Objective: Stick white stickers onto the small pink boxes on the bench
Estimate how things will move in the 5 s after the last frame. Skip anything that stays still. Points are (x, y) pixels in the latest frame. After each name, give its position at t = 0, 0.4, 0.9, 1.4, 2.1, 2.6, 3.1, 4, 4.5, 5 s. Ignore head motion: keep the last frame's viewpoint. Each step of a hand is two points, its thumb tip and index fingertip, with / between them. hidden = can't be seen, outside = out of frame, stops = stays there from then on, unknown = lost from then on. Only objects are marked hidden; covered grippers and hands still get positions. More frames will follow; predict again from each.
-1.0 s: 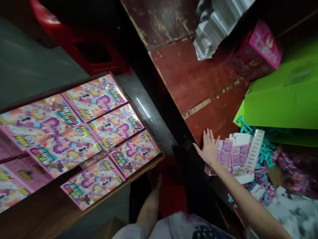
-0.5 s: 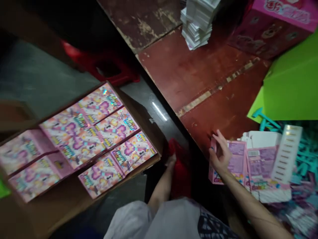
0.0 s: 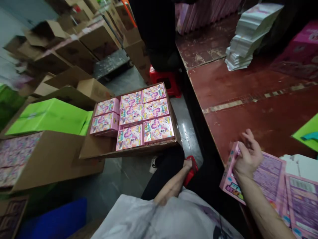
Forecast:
closed pink toy box: (254, 179) (255, 190) (259, 190) (241, 169) (269, 171) outside outside (158, 205) (140, 159) (156, 137)
left hand: (195, 158)/(193, 159) (202, 161)/(204, 158) (226, 165)/(219, 159) (222, 157)/(221, 156) (236, 164)/(238, 148) (299, 192)/(293, 164) outside (181, 196)/(184, 145) (177, 163)/(130, 142) (159, 161)/(168, 133)
right hand: (239, 141)/(245, 134) (246, 145)/(244, 136) (267, 145)/(256, 141) outside (284, 184)/(310, 172) outside outside unknown

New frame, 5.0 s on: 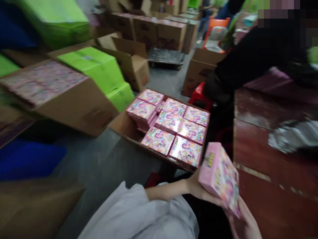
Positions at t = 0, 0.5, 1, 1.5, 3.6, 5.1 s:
closed pink toy box: (220, 177) (236, 179) (243, 140) (255, 124) (253, 114) (253, 114)
left hand: (227, 207)/(231, 180) (236, 174)/(242, 181) (244, 141)/(238, 136) (259, 147)/(262, 139) (300, 163)/(309, 150) outside
right hand: (240, 200)/(232, 191) (279, 226)/(308, 219) outside outside unknown

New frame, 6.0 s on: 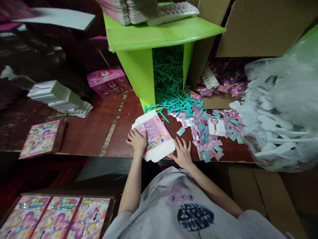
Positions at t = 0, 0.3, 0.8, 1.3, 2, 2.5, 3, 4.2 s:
stack of flat pink cartons: (153, 135) (151, 138) (147, 142) (148, 142) (155, 139) stops
pink carton with open white flaps: hidden hidden (147, 143) (142, 147) (142, 138) (172, 162) (177, 183) (176, 178)
left hand: (145, 131)/(134, 128) (138, 133)/(131, 129) (141, 145)/(132, 140) (135, 148)/(125, 144) (143, 145)/(137, 143) (160, 159)/(157, 156) (169, 160)/(171, 162) (205, 201)/(206, 201)
right hand: (170, 154)/(174, 140) (180, 128)/(181, 120) (158, 144)/(160, 143) (165, 129)/(163, 122) (168, 146)/(169, 139) (179, 166)/(176, 161) (190, 158)/(186, 162) (207, 154)/(223, 146)

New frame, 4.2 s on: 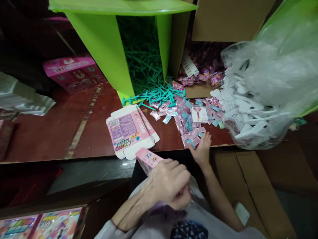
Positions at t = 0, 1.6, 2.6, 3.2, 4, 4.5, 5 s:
pink carton with open white flaps: (152, 166) hidden (179, 174) (178, 165) (177, 161) stops
white instruction card: (199, 115) (199, 115) (200, 114) (210, 122) hidden hidden hidden
right hand: (190, 141)/(205, 132) (169, 118)/(174, 105) (206, 115)/(208, 114) (214, 122)/(214, 121) (190, 132)/(188, 128) (218, 110)/(216, 106) (220, 93)/(223, 94)

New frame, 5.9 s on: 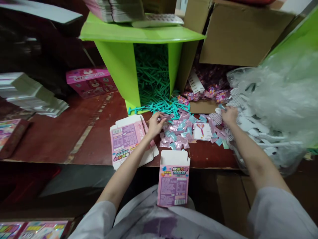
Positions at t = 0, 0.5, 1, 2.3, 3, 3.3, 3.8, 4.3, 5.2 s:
teal plastic tool: (162, 119) (169, 148) (172, 157) (169, 150) (175, 162) hidden hidden hidden hidden
small pink sachet: (165, 120) (178, 154) (171, 151) (177, 158) hidden hidden hidden hidden hidden
white plastic pegboard: (217, 118) (216, 118) (216, 118) hidden (195, 147) (179, 157) (182, 159) (184, 162) hidden
clear bag of colorful beads: hidden hidden hidden (217, 95) (188, 130) (173, 139) (174, 145) (177, 150) (174, 160)
left hand: (166, 118)/(164, 119) (175, 154)/(177, 155) (171, 150)/(173, 150) (176, 165)/(181, 159) (178, 167)/(177, 166) (170, 155)/(160, 142) (167, 150)/(166, 152) (177, 154)/(170, 141) (175, 164)/(172, 164)
right hand: (222, 110)/(223, 108) (210, 103)/(210, 102) (208, 111)/(208, 110) (212, 99)/(213, 96) (208, 124)/(206, 124) (190, 139)/(188, 139) (189, 150)/(185, 145) (189, 156)/(187, 156) (188, 160)/(188, 159)

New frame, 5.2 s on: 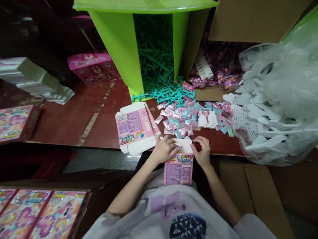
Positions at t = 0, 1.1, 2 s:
pink carton with open white flaps: (178, 164) (181, 171) (175, 167)
left hand: (179, 149)/(176, 149) (176, 172)/(184, 170) (168, 156)/(167, 145)
right hand: (191, 145)/(192, 145) (192, 177)/(198, 167) (187, 157)/(185, 148)

